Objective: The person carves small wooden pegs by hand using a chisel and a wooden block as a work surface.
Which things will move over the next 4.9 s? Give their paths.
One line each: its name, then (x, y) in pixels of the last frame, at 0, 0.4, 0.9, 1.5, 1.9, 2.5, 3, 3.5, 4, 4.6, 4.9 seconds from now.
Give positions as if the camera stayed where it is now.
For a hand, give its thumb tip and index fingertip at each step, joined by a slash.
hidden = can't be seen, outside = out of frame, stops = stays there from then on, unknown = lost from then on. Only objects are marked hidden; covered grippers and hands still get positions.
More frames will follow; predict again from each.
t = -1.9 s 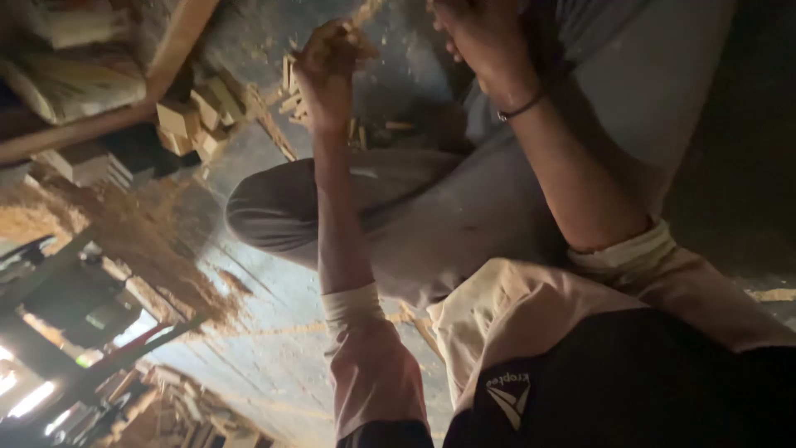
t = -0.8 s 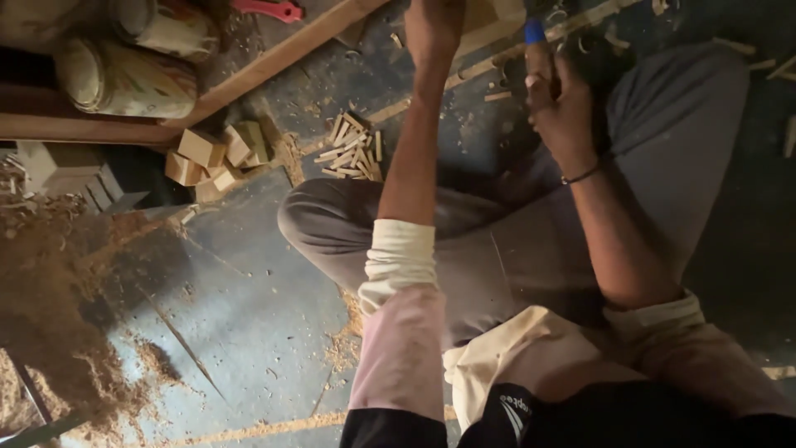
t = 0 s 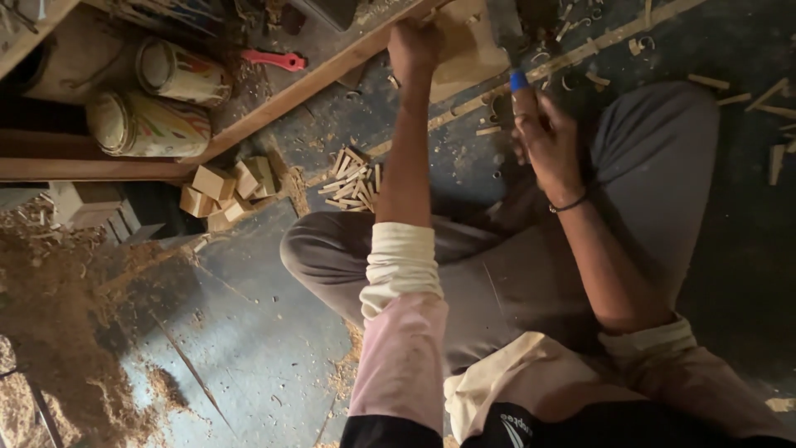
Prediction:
chisel with wooden handle and blue collar: (517, 81) (496, 115) (486, 113) (487, 115) (489, 87) (504, 109) (509, 76) (502, 91) (523, 79) (523, 82) (510, 92)
small wooden peg: (429, 16) hidden hidden hidden hidden hidden (464, 95) (478, 95) (470, 38) (447, 14) hidden
left hand: (430, 25)/(423, 28) (433, 14)/(426, 18) (441, 21)/(419, 19) (463, 52)/(423, 56) (462, 46)/(426, 44) (439, 27)/(432, 36) (462, 114)/(466, 101) (472, 108)/(475, 95) (468, 55)/(465, 51) (448, 14)/(437, 24) (450, 18)/(438, 14)
right hand: (518, 116)/(516, 99) (504, 147)/(508, 112) (494, 140)/(495, 112) (494, 148)/(494, 116) (498, 117)/(498, 85) (502, 150)/(522, 107) (509, 114)/(521, 79) (506, 125)/(518, 90) (523, 117)/(542, 83) (520, 121)/(542, 80) (513, 129)/(520, 92)

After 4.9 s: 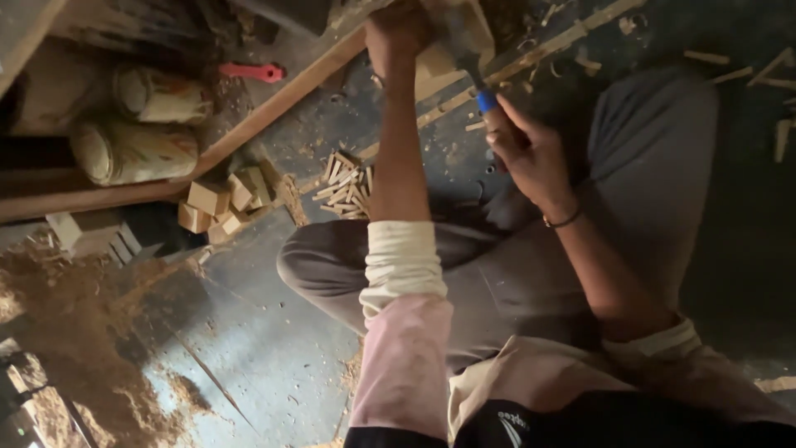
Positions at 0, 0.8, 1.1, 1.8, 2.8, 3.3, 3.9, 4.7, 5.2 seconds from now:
chisel with wooden handle and blue collar: (486, 101) (471, 110) (469, 95) (485, 120) (469, 83) (520, 68) (501, 77) (483, 104) (478, 87)
small wooden peg: hidden hidden hidden hidden hidden (425, 19) (415, 4) hidden hidden
left hand: (425, 16)/(413, 12) (437, 45)/(394, 43) (445, 43)/(412, 49) (439, 52)/(401, 59) (443, 23)/(399, 32) (429, 43)/(411, 39) (431, 2)/(416, 16) outside (435, 10)/(377, 9)
right hand: (491, 139)/(497, 100) (483, 141)/(480, 103) (475, 128)/(473, 94) (493, 164)/(502, 121) (476, 111)/(477, 80) (519, 113)/(534, 71) (507, 122)/(514, 80) (493, 139)/(499, 105) (490, 127)/(495, 90)

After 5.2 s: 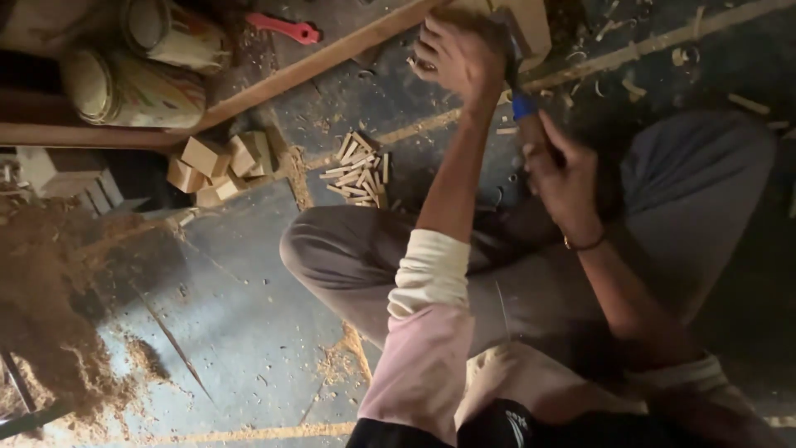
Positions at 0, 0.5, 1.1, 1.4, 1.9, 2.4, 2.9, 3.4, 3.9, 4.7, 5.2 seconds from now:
chisel with wooden handle and blue collar: (522, 106) (545, 78) (523, 98) (549, 76) (544, 92) (517, 111) (531, 106) (515, 115) (517, 124) (516, 120) (520, 106)
small wooden peg: hidden hidden (486, 23) (552, 91) (681, 133) outside hidden hidden hidden hidden hidden
left hand: (480, 25)/(424, 15) (474, 28)/(437, 25) (487, 42)/(485, 33) (540, 102)/(544, 82) (663, 141)/(677, 123) (793, 138)/outside outside outside outside outside outside
right hand: (529, 146)/(537, 111) (546, 119)/(559, 84) (528, 139)/(539, 102) (549, 118)/(564, 80) (543, 149)/(545, 131) (563, 154)/(569, 129) (530, 146)/(535, 112) (521, 150)/(536, 114) (523, 159)/(538, 124) (524, 159)/(535, 128) (529, 153)/(540, 112)

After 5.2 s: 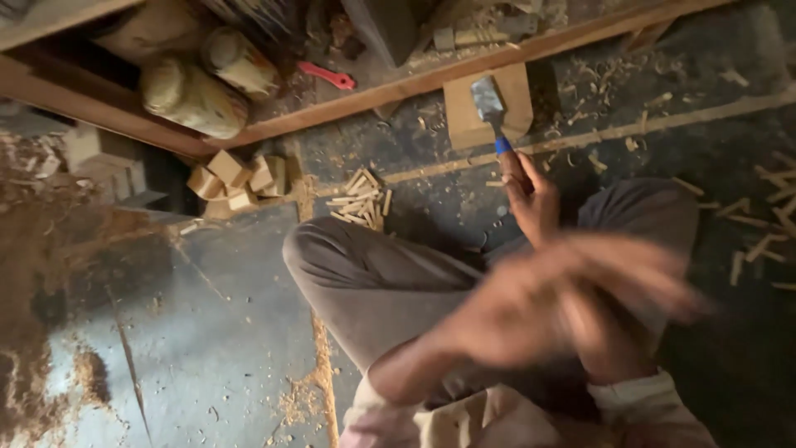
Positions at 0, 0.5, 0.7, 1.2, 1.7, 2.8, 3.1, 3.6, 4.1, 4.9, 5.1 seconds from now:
chisel with wooden handle and blue collar: (502, 146) (507, 143) (512, 142) (532, 140) (546, 132) (520, 158) (515, 157) (514, 156) (511, 139) (531, 162) (528, 161)
small wooden peg: hidden hidden hidden (455, 125) (480, 81) (490, 75) (489, 75) (487, 94) stops
left hand: (571, 346)/(615, 332) (403, 180)/(400, 198) (403, 185)/(388, 187) (457, 134)/(457, 137) (484, 87)/(480, 85) (488, 71)/(472, 71) (486, 74)/(476, 73) (484, 106)/(451, 105) (482, 103)/(459, 101) (487, 96)/(479, 100) (488, 98)/(478, 102)
right hand: (505, 182)/(516, 154) (511, 172)/(519, 149) (516, 173)/(526, 149) (528, 175)/(547, 149) (541, 167)/(559, 142) (522, 188)/(528, 168) (519, 187)/(530, 166) (517, 182)/(523, 164) (512, 166)/(523, 141) (532, 193)/(543, 171) (531, 194)/(541, 171)

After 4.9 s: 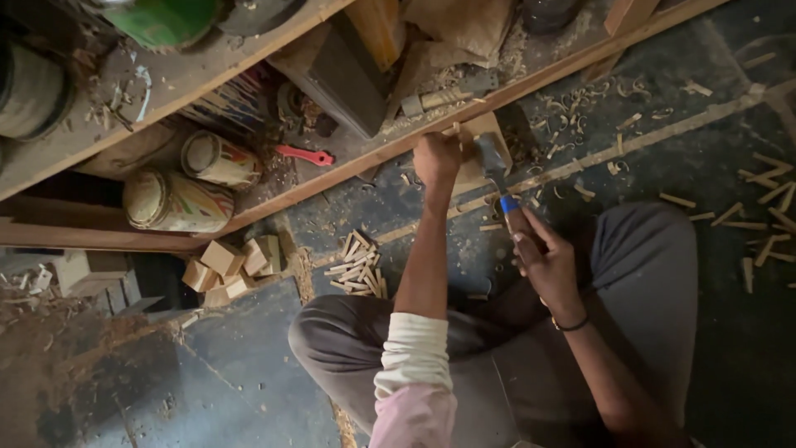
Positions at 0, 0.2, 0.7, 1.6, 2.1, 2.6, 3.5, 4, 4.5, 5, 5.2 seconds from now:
chisel with wooden handle and blue collar: (509, 204) (506, 203) (498, 211) (492, 198) (490, 207) (490, 198) (504, 234) (500, 230) (497, 230) (498, 229) (489, 229)
small wooden peg: (455, 129) (450, 132) (451, 130) (455, 135) (458, 143) (462, 141) (470, 138) (468, 119) (446, 145) stops
left hand: (454, 137)/(446, 141) (455, 139)/(446, 144) (449, 133)/(434, 128) (461, 161)/(417, 155) (462, 165)/(420, 157) (458, 153)/(421, 150) (465, 152)/(459, 143) (460, 130)/(456, 128) (437, 148)/(433, 147) (437, 141)/(434, 146) (437, 141)/(431, 151)
right hand: (516, 237)/(522, 210) (515, 237)/(520, 210) (510, 242)/(515, 216) (501, 231)/(506, 207) (498, 235)/(502, 210) (498, 216)/(500, 196) (508, 273)/(512, 246) (512, 263)/(503, 255) (502, 265)/(500, 264) (510, 256)/(510, 230) (502, 254)/(497, 228)

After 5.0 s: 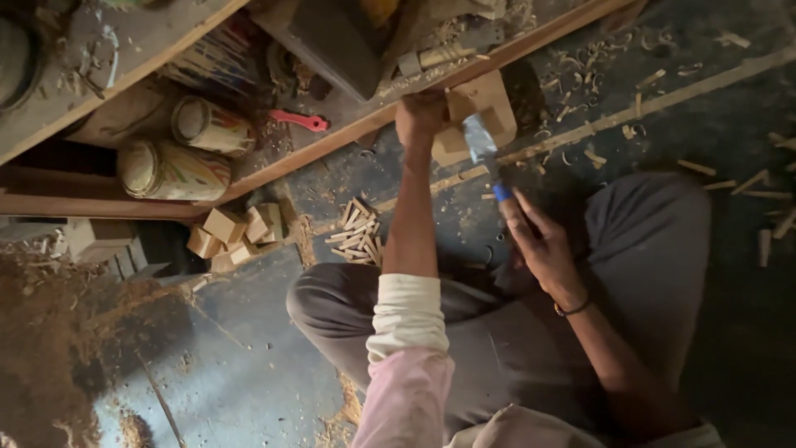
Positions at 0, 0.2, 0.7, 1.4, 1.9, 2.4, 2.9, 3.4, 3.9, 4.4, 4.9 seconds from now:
chisel with wooden handle and blue collar: (501, 192) (491, 192) (489, 186) (498, 173) (521, 187) (514, 188) (505, 197) (493, 203) (493, 177) (541, 171) (502, 168)
small wooden peg: (446, 95) (450, 99) (461, 107) (460, 111) (463, 106) (455, 111) (457, 105) (463, 123) (466, 112) (464, 115) (456, 150)
left hand: (443, 97)/(440, 102) (442, 96)/(436, 107) (467, 122)/(426, 124) (449, 116)/(425, 116) (461, 117)/(451, 122) (460, 115)/(447, 126) (460, 101)/(446, 103) (452, 130)/(416, 139) (460, 122)/(418, 135) (456, 126)/(434, 120) (453, 158)/(454, 151)
right hand: (512, 221)/(514, 193) (504, 218)/(501, 190) (501, 207)/(497, 188) (509, 200)/(508, 174) (516, 224)/(529, 186) (513, 227)/(524, 189) (514, 225)/(513, 196) (499, 226)/(498, 199) (499, 211)/(495, 190) (541, 202)/(549, 170) (510, 197)/(517, 168)

